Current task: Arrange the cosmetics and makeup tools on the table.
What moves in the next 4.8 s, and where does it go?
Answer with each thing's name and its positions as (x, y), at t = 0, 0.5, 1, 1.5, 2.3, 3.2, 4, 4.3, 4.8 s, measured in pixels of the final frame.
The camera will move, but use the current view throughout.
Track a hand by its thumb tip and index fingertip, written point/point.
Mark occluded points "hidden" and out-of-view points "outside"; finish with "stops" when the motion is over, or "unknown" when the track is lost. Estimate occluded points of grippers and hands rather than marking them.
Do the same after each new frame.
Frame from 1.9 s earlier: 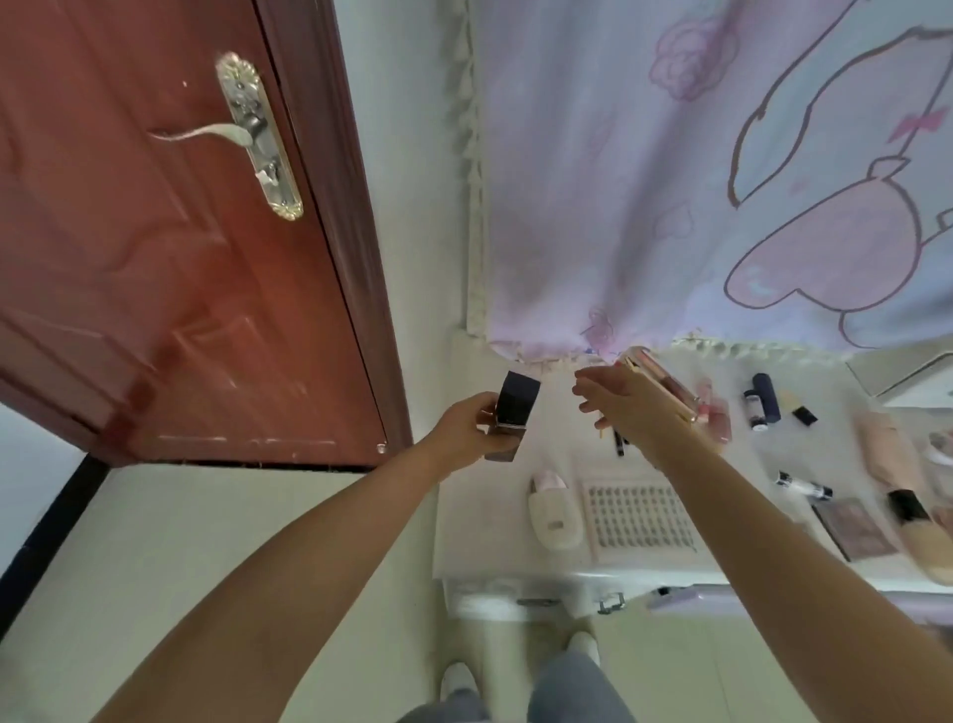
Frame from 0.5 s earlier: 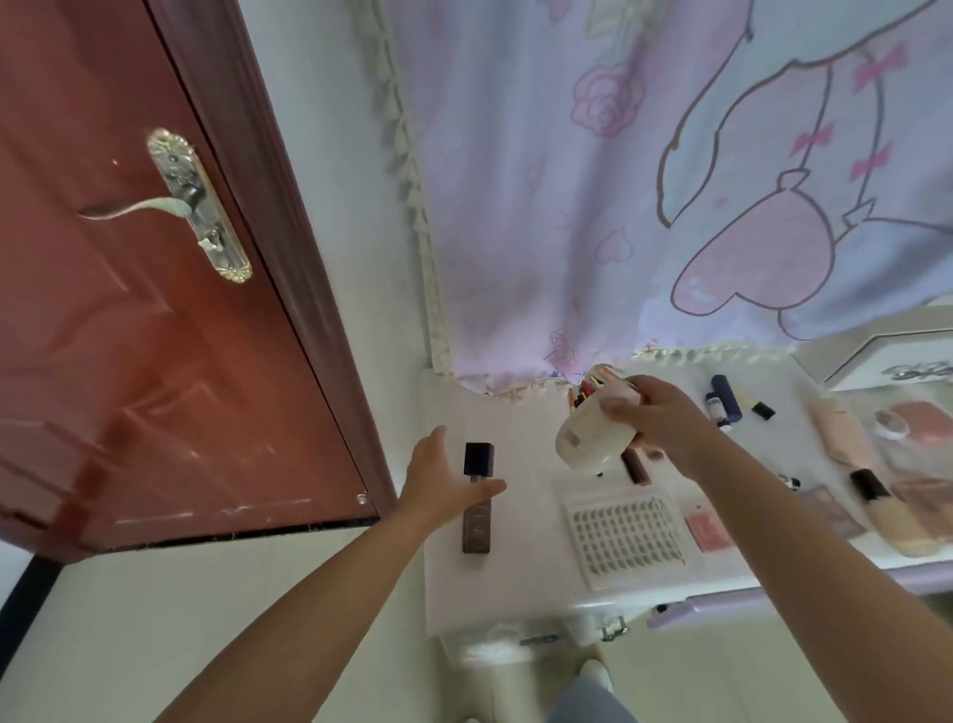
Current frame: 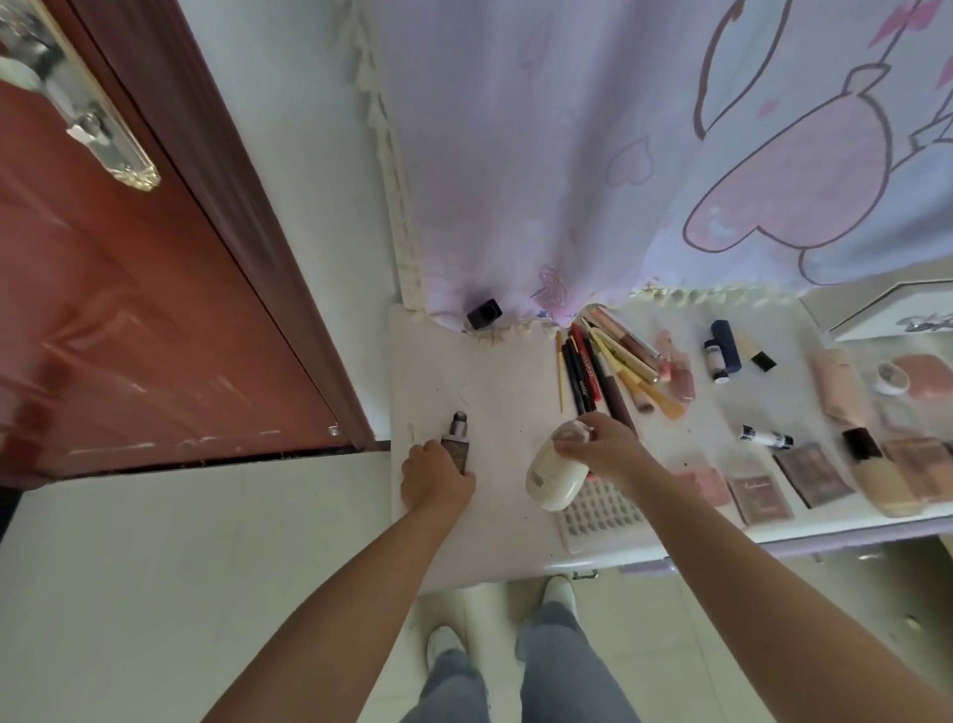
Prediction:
square glass foundation bottle: (454, 449) (428, 439) (399, 454) (442, 478) (458, 500) (451, 518) stops
black square bottle cap: (484, 313) (484, 313) (475, 321) (496, 401) (466, 466) (450, 498) stops
cream oval bottle with shiny cap: (557, 470) (522, 469) (522, 469) (522, 469) (522, 469) (555, 423) (548, 330) (505, 277) (485, 286)
left hand: (465, 468)/(432, 451) (442, 448)/(418, 436) (413, 458)/(396, 446) (466, 460)/(465, 459) (469, 497)/(469, 469) (444, 440)/(386, 373) (547, 321)/(551, 319) (510, 275)/(504, 261) (468, 273)/(480, 274)
right hand: (553, 445)/(562, 428) (503, 385)/(514, 365) (477, 330)/(487, 305) (514, 426)/(489, 385) (539, 448)/(523, 430) (541, 366)/(551, 369) (590, 234)/(543, 236) (592, 242)/(592, 201) (582, 203)/(566, 217)

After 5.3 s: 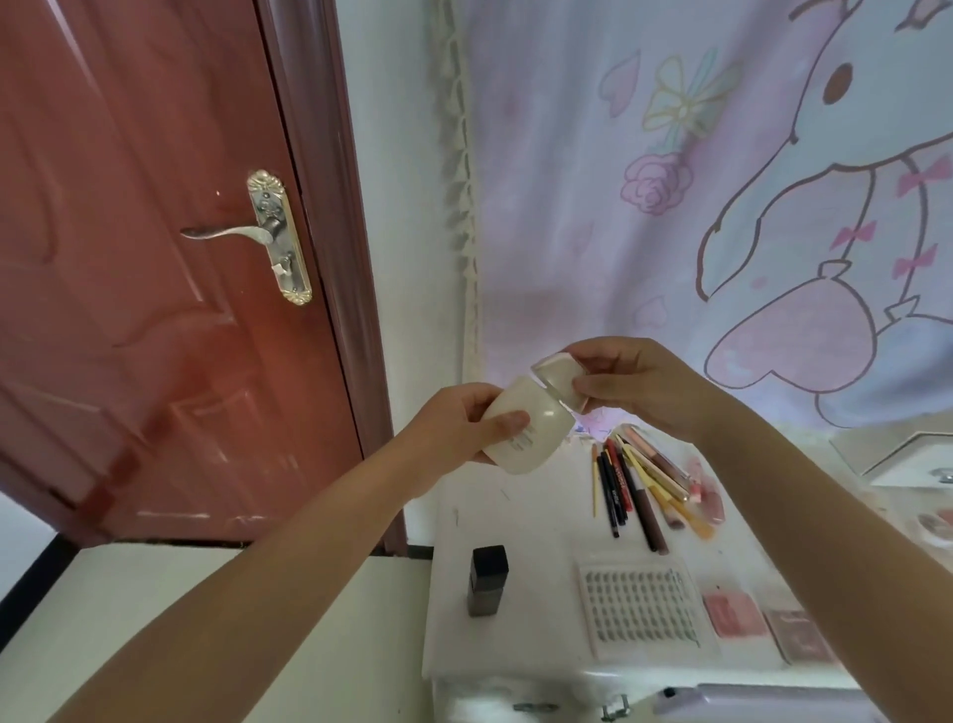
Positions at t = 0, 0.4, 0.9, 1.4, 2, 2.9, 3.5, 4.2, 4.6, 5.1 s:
cream oval bottle with shiny cap: (532, 419) (584, 526) (555, 627) (543, 608) (538, 589) stops
clear false eyelash box: (639, 605) (639, 605) (639, 605) (624, 607) (628, 609) (745, 621) (643, 508) (499, 490) (498, 524) (503, 529)
left hand: (526, 414)/(529, 405) (578, 539)/(576, 519) (561, 652)/(541, 625) (556, 617)/(529, 618) (567, 636)/(529, 639) (736, 650)/(655, 554) (579, 530)/(571, 483) (442, 510)/(453, 507) (448, 538)/(448, 539) (477, 472)/(471, 453)
right hand: (572, 388)/(550, 367) (602, 484)/(587, 469) (619, 576)/(601, 546) (649, 670)/(605, 565) (650, 663)/(604, 562) (784, 649)/(665, 568) (695, 400)/(683, 406) (538, 403)/(535, 401) (537, 455)/(537, 454) (570, 481)/(564, 469)

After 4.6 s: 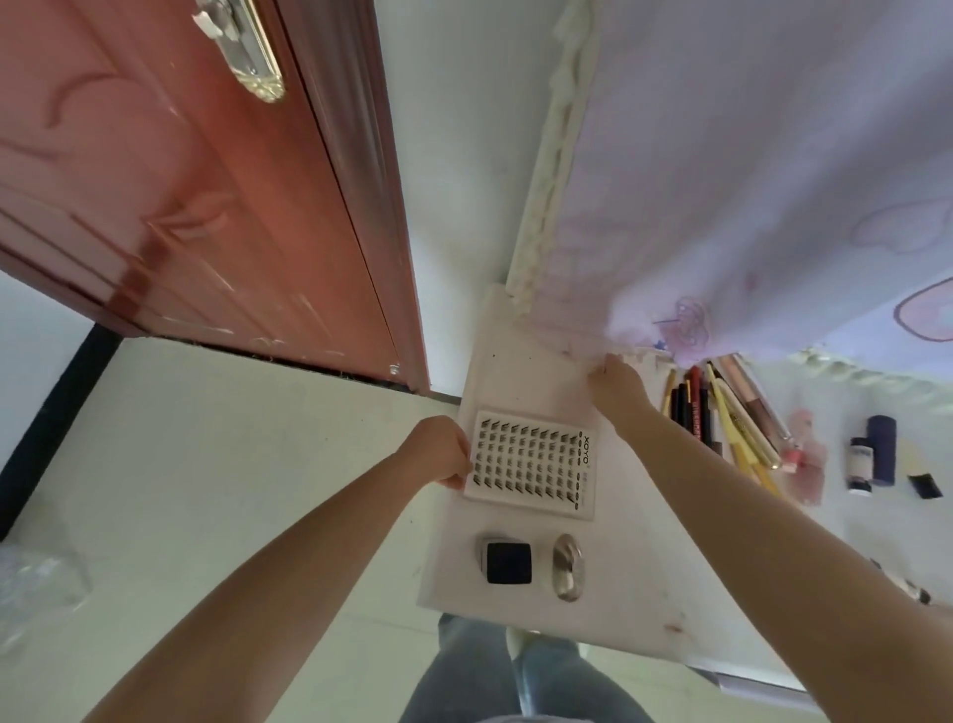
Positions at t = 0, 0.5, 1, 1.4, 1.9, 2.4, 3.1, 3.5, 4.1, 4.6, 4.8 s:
pink blush compact: (780, 615) (780, 615) (771, 611) (768, 609) (918, 719) (930, 650) (915, 685) (882, 681) (711, 640) (618, 585) (610, 585)
left hand: (465, 470)/(466, 465) (514, 405)/(510, 371) (753, 584)/(730, 515) (698, 642)/(662, 581) (890, 700)/(938, 704) (930, 694)/(933, 644) (890, 716)/(944, 716) outside/(904, 704) (697, 696)/(685, 640) (607, 599)/(594, 603) (599, 597)/(588, 611)
right hand: (597, 379)/(596, 370) (635, 430)/(629, 404) (790, 644)/(768, 577) (787, 637)/(762, 581) outside outside/(952, 653) outside outside (762, 575)/(754, 620) (647, 528)/(644, 566) (636, 525)/(627, 559)

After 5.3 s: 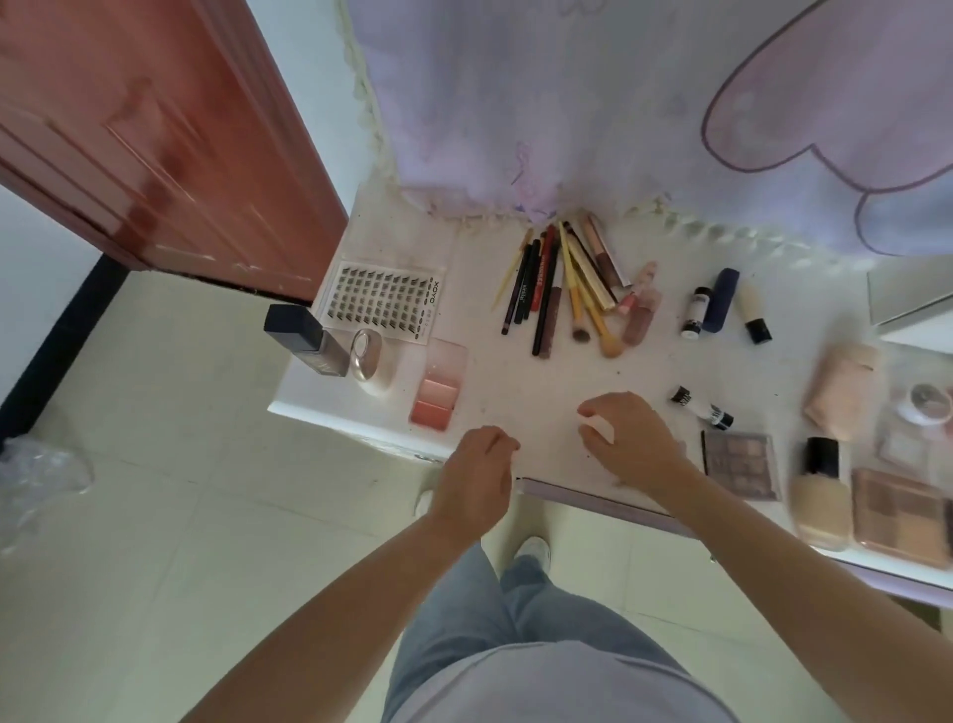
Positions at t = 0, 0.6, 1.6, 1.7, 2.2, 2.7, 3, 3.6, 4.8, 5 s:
small four-shade eyeshadow palette: hidden (643, 465) (572, 461) (572, 468) (501, 445) (500, 425) (492, 425) stops
dark nine-shade eyeshadow palette: (740, 464) (740, 464) (740, 464) (740, 464) (740, 464) (740, 464) (740, 464) (727, 463) (629, 431) (619, 433)
left hand: (504, 457)/(513, 434) (555, 471)/(540, 414) (560, 481)/(554, 434) (554, 486)/(553, 439) (485, 468)/(473, 427) (481, 435)/(468, 423) (475, 431)/(457, 420) (600, 483)/(601, 437) (604, 440)/(606, 388) (585, 444)/(594, 386)
right hand: (580, 430)/(577, 411) (637, 483)/(633, 431) (580, 482)/(577, 473) (581, 463)/(573, 456) (527, 381)/(521, 394) (523, 360)/(518, 365) (518, 362)/(510, 373) (733, 473)/(730, 442) (640, 475)/(648, 431) (632, 481)/(631, 432)

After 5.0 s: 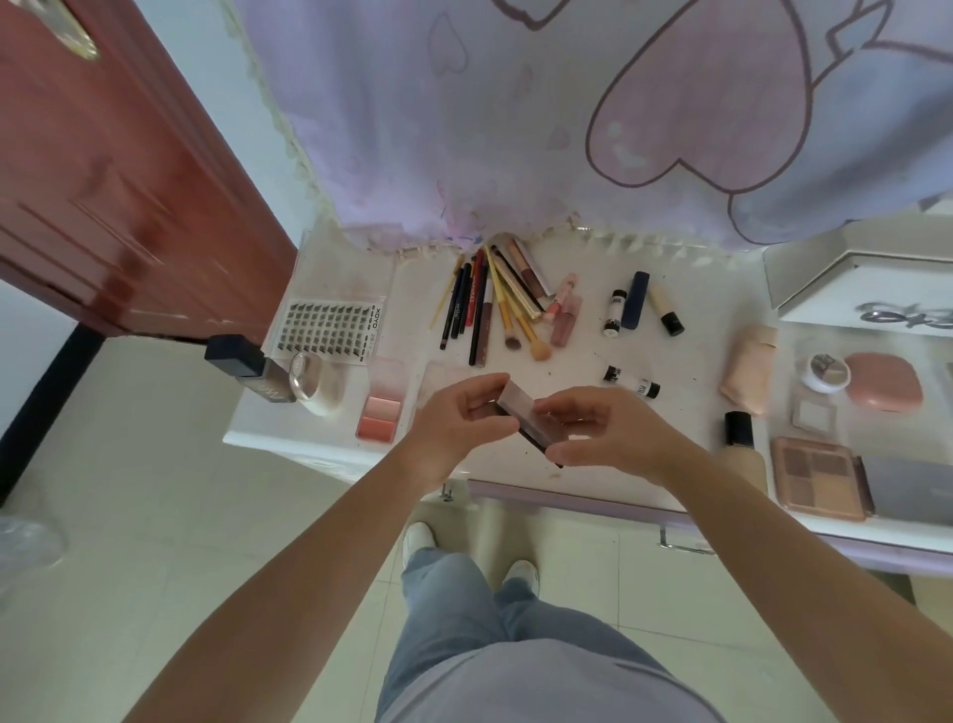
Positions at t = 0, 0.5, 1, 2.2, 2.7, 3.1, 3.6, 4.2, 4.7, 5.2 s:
dark nine-shade eyeshadow palette: (530, 417) (528, 440) (491, 449) stops
small white tube with black ends: (631, 382) (631, 382) (631, 382) (631, 399) (647, 446) (652, 447) (710, 451) (758, 355) (761, 256) (810, 253)
left hand: (502, 431)/(507, 379) (498, 469)/(503, 407) (468, 481)/(464, 440) (580, 465)/(573, 417) (580, 475)/(575, 422) (581, 475)/(573, 420) (652, 434)/(679, 474) (691, 347)/(743, 398) (764, 274)/(723, 275) (758, 271)/(811, 283)
right hand: (536, 456)/(528, 409) (569, 394)/(545, 396) (513, 371)/(499, 384) (640, 415)/(645, 401) (655, 472)/(661, 458) (653, 461)/(658, 450) (692, 400)/(699, 458) (754, 283)/(782, 340) (751, 191)/(796, 235) (812, 197)/(854, 242)

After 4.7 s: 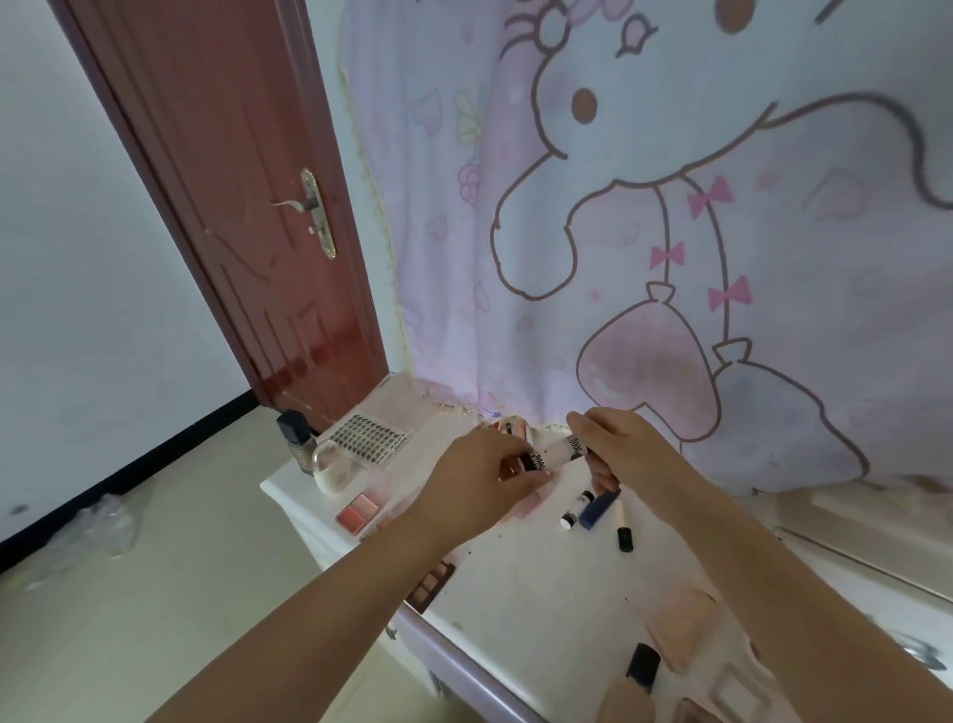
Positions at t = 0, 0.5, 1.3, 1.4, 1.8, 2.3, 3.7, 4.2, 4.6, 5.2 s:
small white tube with black ends: (552, 455) (564, 458) (612, 418) (610, 413) (592, 410) (659, 494) (715, 528) stops
beige foundation bottle with black cap: (631, 692) (631, 692) (631, 692) (631, 692) (631, 692) (631, 692) (631, 692) (628, 703) (613, 610) (696, 363)
left hand: (547, 465)/(537, 462) (539, 461)/(552, 473) (576, 414)/(591, 434) (572, 409)/(588, 429) (557, 409)/(576, 428) (639, 528)/(661, 528) (685, 542)/(684, 534) (570, 542)/(575, 533) (588, 567)/(592, 552) (685, 397)/(687, 351)
right hand: (562, 416)/(578, 450) (577, 426)/(583, 458) (640, 425)/(624, 407) (629, 433)/(614, 380) (617, 407)/(601, 369) (699, 479)/(675, 458) (763, 599)/(789, 547) (626, 642)/(643, 658) (627, 574)/(654, 591) (739, 320)/(750, 363)

